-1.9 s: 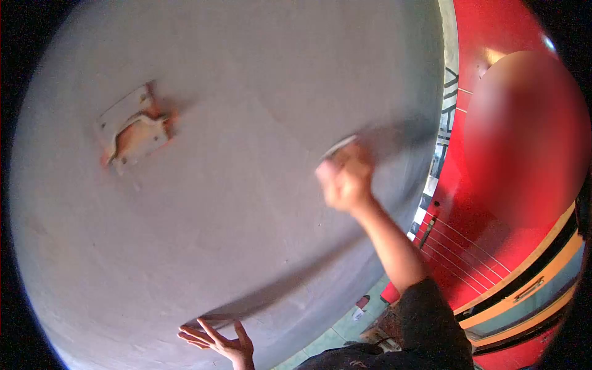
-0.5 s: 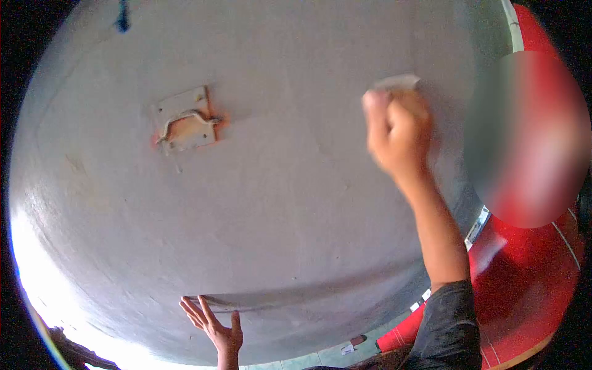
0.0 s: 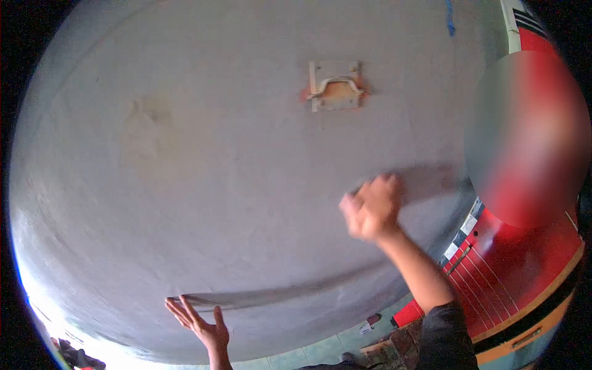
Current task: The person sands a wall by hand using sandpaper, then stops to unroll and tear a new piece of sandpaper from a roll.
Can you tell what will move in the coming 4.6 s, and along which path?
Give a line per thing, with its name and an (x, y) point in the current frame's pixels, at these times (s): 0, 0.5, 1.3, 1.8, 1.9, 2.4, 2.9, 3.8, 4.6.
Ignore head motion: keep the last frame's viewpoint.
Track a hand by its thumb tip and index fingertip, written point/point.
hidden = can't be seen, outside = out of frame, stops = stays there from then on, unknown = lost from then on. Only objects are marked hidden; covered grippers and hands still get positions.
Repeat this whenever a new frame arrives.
small folded piece of sandpaper: (363, 188) (283, 198) (270, 229) (324, 165) (251, 206) (411, 95) (472, 133) (483, 81) hidden
left hand: (216, 305)/(179, 296) (209, 312)/(178, 300) (207, 319)/(175, 304) (209, 317)/(178, 303) (209, 315)/(176, 301) (236, 324)/(189, 309) (282, 329)/(235, 319) (295, 325)/(261, 327) unknown
right hand: (344, 196)/(363, 210) (272, 207)/(289, 219) (254, 241)/(264, 249) (286, 186)/(294, 202) (243, 221)/(257, 231) (375, 120)/(383, 144) (460, 135)/(452, 143) (474, 107)/(482, 121) unknown

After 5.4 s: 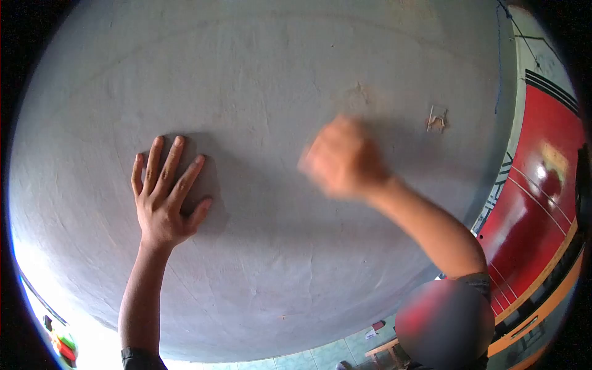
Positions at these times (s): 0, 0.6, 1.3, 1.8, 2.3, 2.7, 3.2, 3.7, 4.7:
small folded piece of sandpaper: (338, 104) (298, 88) (290, 191) (398, 84) (476, 95) (481, 125) (429, 189) (403, 158) (344, 200)
left hand: (210, 194)/(202, 157) (210, 195)/(203, 160) (202, 198)/(198, 163) (190, 200)/(180, 168) (349, 178)/(359, 143) (395, 162)/(412, 137) (382, 189)/(392, 166) (309, 225)/(304, 206) (249, 261)/(227, 242)
right hand: (324, 141)/(336, 147) (297, 118)/(303, 114) (301, 201)/(307, 195) (394, 111)/(396, 108) (465, 110)/(467, 101) (474, 140)/(476, 129) (432, 203)/(434, 207) (393, 176)/(394, 168) (331, 215)/(335, 200)

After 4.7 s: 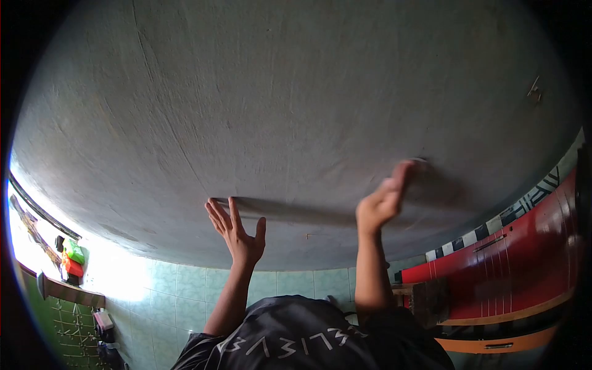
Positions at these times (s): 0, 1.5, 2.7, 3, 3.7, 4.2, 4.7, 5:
small folded piece of sandpaper: (414, 166) (392, 159) (551, 159) (566, 162) hidden hidden hidden (544, 138)
left hand: (261, 218)/(231, 197) (250, 220)/(221, 206) (439, 253)/(440, 240) unknown
right hand: (390, 182)/(401, 162) (371, 174)/(367, 162) (545, 175)/(557, 165) (554, 183)/(567, 176) unknown

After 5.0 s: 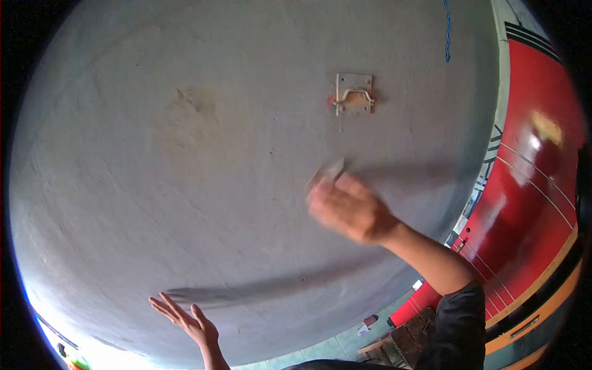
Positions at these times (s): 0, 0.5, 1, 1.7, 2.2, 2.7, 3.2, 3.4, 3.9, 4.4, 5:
small folded piece of sandpaper: (327, 174) (296, 102) (301, 111) (248, 88) (453, 76) (437, 73) (441, 53) (422, 37) (356, 64) (336, 59) (212, 170)
left hand: (194, 303)/(162, 293) (184, 306)/(153, 296) (184, 311)/(155, 297) (185, 311)/(154, 298) (224, 308)/(188, 298) (274, 279)/(225, 278) (270, 282)/(224, 277) (256, 286)/(216, 276) (229, 285)/(199, 278) (220, 288)/(191, 279) unknown
right hand: (335, 208)/(318, 198) (302, 139)/(280, 115) (300, 154)/(286, 121) (260, 128)/(238, 108) (441, 91)/(447, 68) (430, 105)/(433, 84) (436, 83)/(433, 65) (410, 67)/(409, 46) (357, 96)/(348, 81) (319, 90)/(311, 68) (243, 173)/(222, 178)

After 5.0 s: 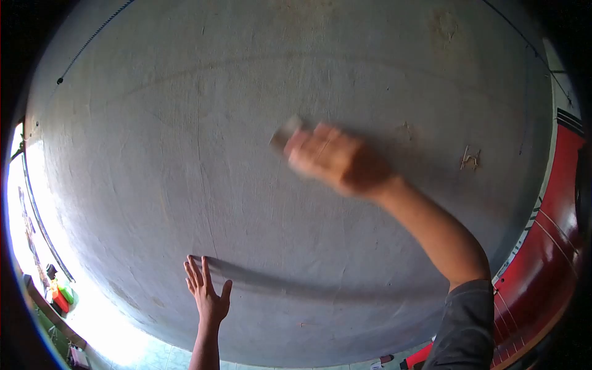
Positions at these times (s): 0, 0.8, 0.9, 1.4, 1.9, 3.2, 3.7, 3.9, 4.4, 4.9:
small folded piece of sandpaper: (287, 135) (272, 155) (259, 180) (215, 195) (174, 148) (181, 56) (227, 146) (217, 236) (348, 270) (380, 246)
right hand: (319, 151)/(295, 147) (310, 145)/(291, 132) (281, 198)/(263, 195) (236, 197)/(219, 193) (187, 166)/(177, 160) (183, 85)/(177, 69) (226, 179)/(218, 154) (216, 252)/(209, 239) (332, 276)/(344, 266) (370, 266)/(378, 250)

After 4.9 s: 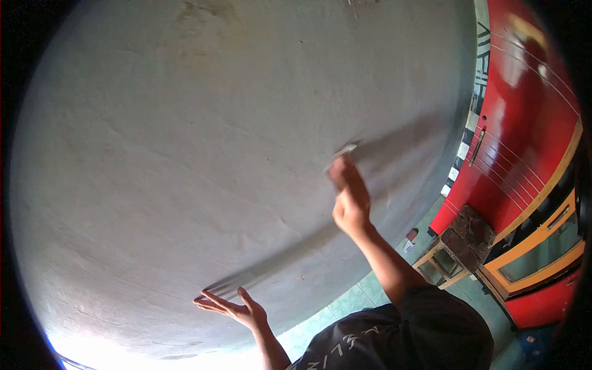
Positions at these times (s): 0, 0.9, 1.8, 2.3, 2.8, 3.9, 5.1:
small folded piece of sandpaper: (342, 155) (303, 160) (143, 281) (77, 215) (124, 269) (117, 279) (204, 232)
left hand: (238, 288)/(203, 292) (249, 280)/(211, 288) (189, 317)/(160, 319) (187, 323)/(159, 322) (187, 325)/(159, 324) (187, 324)/(162, 323) (196, 322)/(171, 324)
right hand: (346, 183)/(343, 162) (305, 195)/(289, 179) (165, 287)/(155, 290) (109, 237)/(86, 229) (149, 287)/(130, 290) (137, 291)/(124, 292) (219, 260)/(201, 248)

